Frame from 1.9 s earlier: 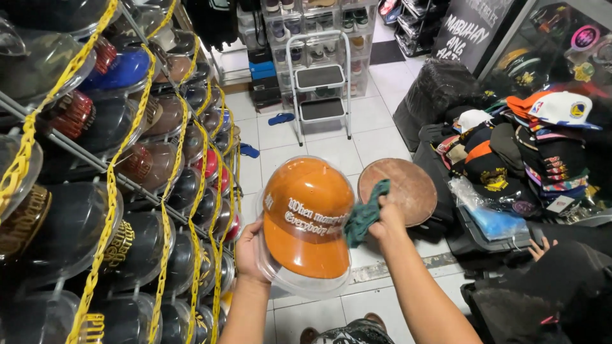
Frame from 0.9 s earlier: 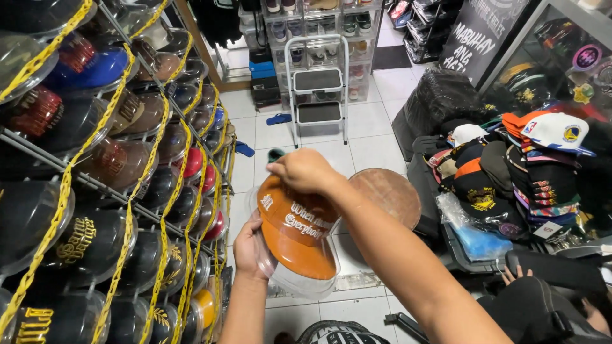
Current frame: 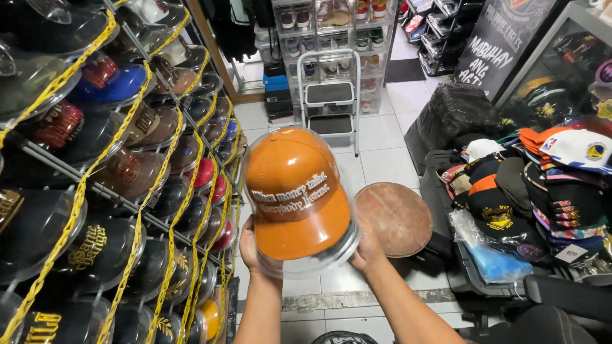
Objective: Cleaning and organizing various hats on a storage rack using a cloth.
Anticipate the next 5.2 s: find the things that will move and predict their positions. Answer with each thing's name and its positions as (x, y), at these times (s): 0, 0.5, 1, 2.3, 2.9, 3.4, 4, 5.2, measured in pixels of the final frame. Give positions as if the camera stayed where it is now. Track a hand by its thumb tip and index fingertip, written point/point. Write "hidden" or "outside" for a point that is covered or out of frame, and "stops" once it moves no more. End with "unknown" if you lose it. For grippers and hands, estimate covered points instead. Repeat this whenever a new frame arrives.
orange cap in clear plastic case: (296, 199) (286, 196) (290, 191) (305, 224) (305, 233) (275, 241) (245, 281) (237, 257)
green cloth: (320, 214) (345, 242) (345, 246) (312, 275) (354, 256) (301, 301) outside (260, 336)
left hand: (254, 217)/(264, 201) (248, 215)/(259, 199) (259, 216)/(269, 202) (272, 283)/(252, 248) (257, 307)/(239, 270) (223, 288)/(249, 282) (203, 256)/(206, 263) (200, 255)/(211, 252)
right hand: (348, 207)/(335, 204) (343, 204)/(333, 206) (342, 217)/(346, 213) (305, 281)/(291, 263) (368, 218)/(330, 204) (292, 267)/(295, 232) (335, 267)/(260, 267) (327, 304)/(256, 263)

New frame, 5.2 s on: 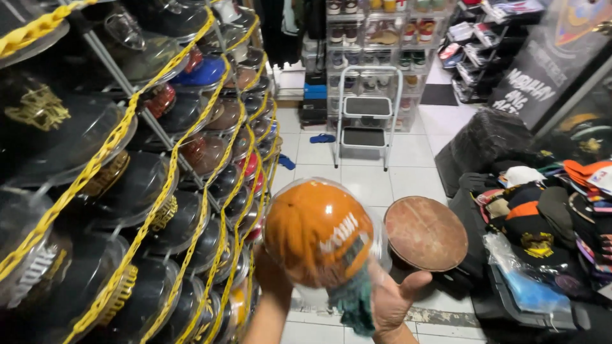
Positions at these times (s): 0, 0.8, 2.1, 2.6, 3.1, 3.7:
orange cap in clear plastic case: (318, 234) (340, 224) (328, 250) (314, 245) outside outside
green cloth: (354, 301) (388, 267) (368, 297) (357, 318) outside outside
left hand: (271, 232)/(280, 230) (322, 277)/(319, 275) (330, 281)/(313, 287) (307, 322)/(271, 313) outside outside
right hand: (423, 278)/(347, 236) (383, 224)/(365, 220) (367, 262)/(365, 261) (355, 288)/(350, 265) outside outside

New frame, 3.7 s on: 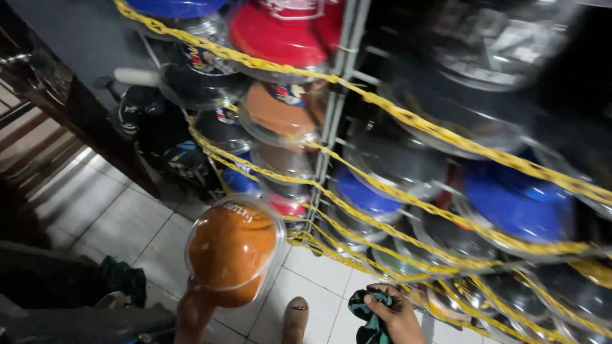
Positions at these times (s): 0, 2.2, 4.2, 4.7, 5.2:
orange cap in clear plastic case: (232, 248) (238, 173) hidden hidden hidden
green cloth: (369, 315) (308, 255) hidden outside outside
left hand: (199, 284)/(201, 270) (212, 182)/(219, 188) unknown
right hand: (369, 294)/(369, 290) (302, 248)/(307, 252) outside outside outside

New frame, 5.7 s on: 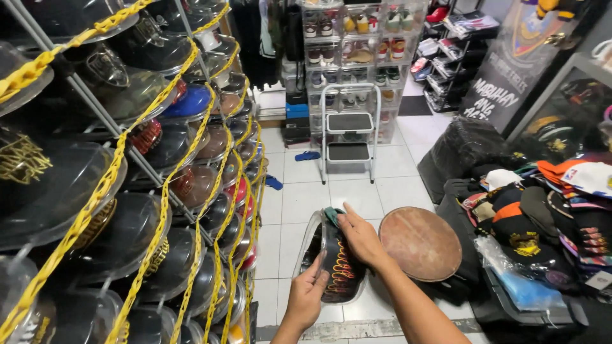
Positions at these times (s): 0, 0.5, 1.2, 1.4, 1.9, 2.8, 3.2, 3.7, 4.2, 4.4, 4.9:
green cloth: (334, 216) (347, 255) (387, 236) (396, 229) (392, 241) (376, 262) (374, 258) (371, 250) (372, 222) (374, 231) (380, 226)
black flame cap in clear plastic case: (332, 260) (330, 251) (363, 237) (376, 236) (369, 229) (340, 218) (358, 241) (336, 242) (344, 232) (347, 221) (351, 220)
left hand: (327, 272)/(324, 250) (331, 262)/(331, 243) (345, 246)/(337, 233) (368, 251)/(353, 229) (357, 234)/(338, 218) (297, 224)/(293, 209) (318, 228)/(322, 209) (305, 232)/(306, 220) (326, 223)/(318, 211) (320, 220)/(312, 210) (335, 224)/(321, 215)
right hand: (339, 216)/(337, 211) (355, 254)/(360, 232) (394, 232)/(388, 220) (388, 226)/(382, 215) (405, 258)/(395, 239) (378, 270)/(375, 252) (386, 224)/(381, 207) (371, 276)/(359, 257) (376, 231)/(374, 201) (369, 270)/(357, 248) (390, 236)/(381, 222)

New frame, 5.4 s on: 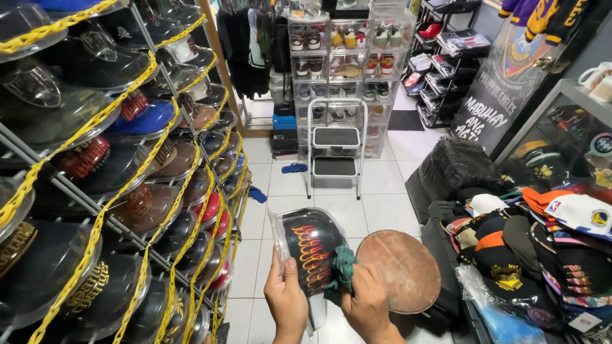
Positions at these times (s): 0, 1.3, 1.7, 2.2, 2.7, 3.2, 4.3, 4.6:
green cloth: (341, 269) (343, 264) (347, 269) (345, 265) (348, 268) (338, 278) (350, 253) (347, 311)
black flame cap in clear plastic case: (310, 253) (295, 291) (294, 296) (292, 296) (298, 293) (311, 266) (299, 281) (287, 253)
left hand: (289, 261)/(275, 246) (252, 287)/(249, 268) (242, 291)/(242, 274) (238, 290)/(242, 275) (246, 287)/(245, 272) (291, 295)/(299, 269) (236, 250)/(249, 250) (218, 247)/(231, 241)
right hand: (353, 283)/(346, 272) (338, 249)/(329, 255) (337, 253)/(331, 258) (337, 255)/(331, 255) (343, 255)/(334, 251) (275, 322)/(297, 270) (346, 261)/(342, 264) (365, 265)/(345, 263)

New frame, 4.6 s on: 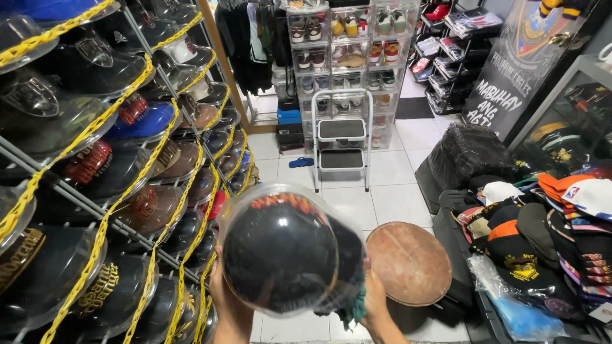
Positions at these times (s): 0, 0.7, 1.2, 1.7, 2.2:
green cloth: (352, 306) (332, 261) (358, 258) (375, 251) (375, 268)
black flame cap in clear plastic case: (289, 250) (292, 311) (302, 293) (309, 279) (302, 288)
left hand: (218, 247)/(233, 240) (296, 252)/(301, 253) (263, 235)/(274, 250) (220, 259)/(225, 252) (230, 254)/(232, 243)
right hand: (369, 260)/(349, 259) (330, 266)/(342, 279) (362, 243)/(349, 250) (377, 251)/(366, 263) (371, 243)/(357, 243)

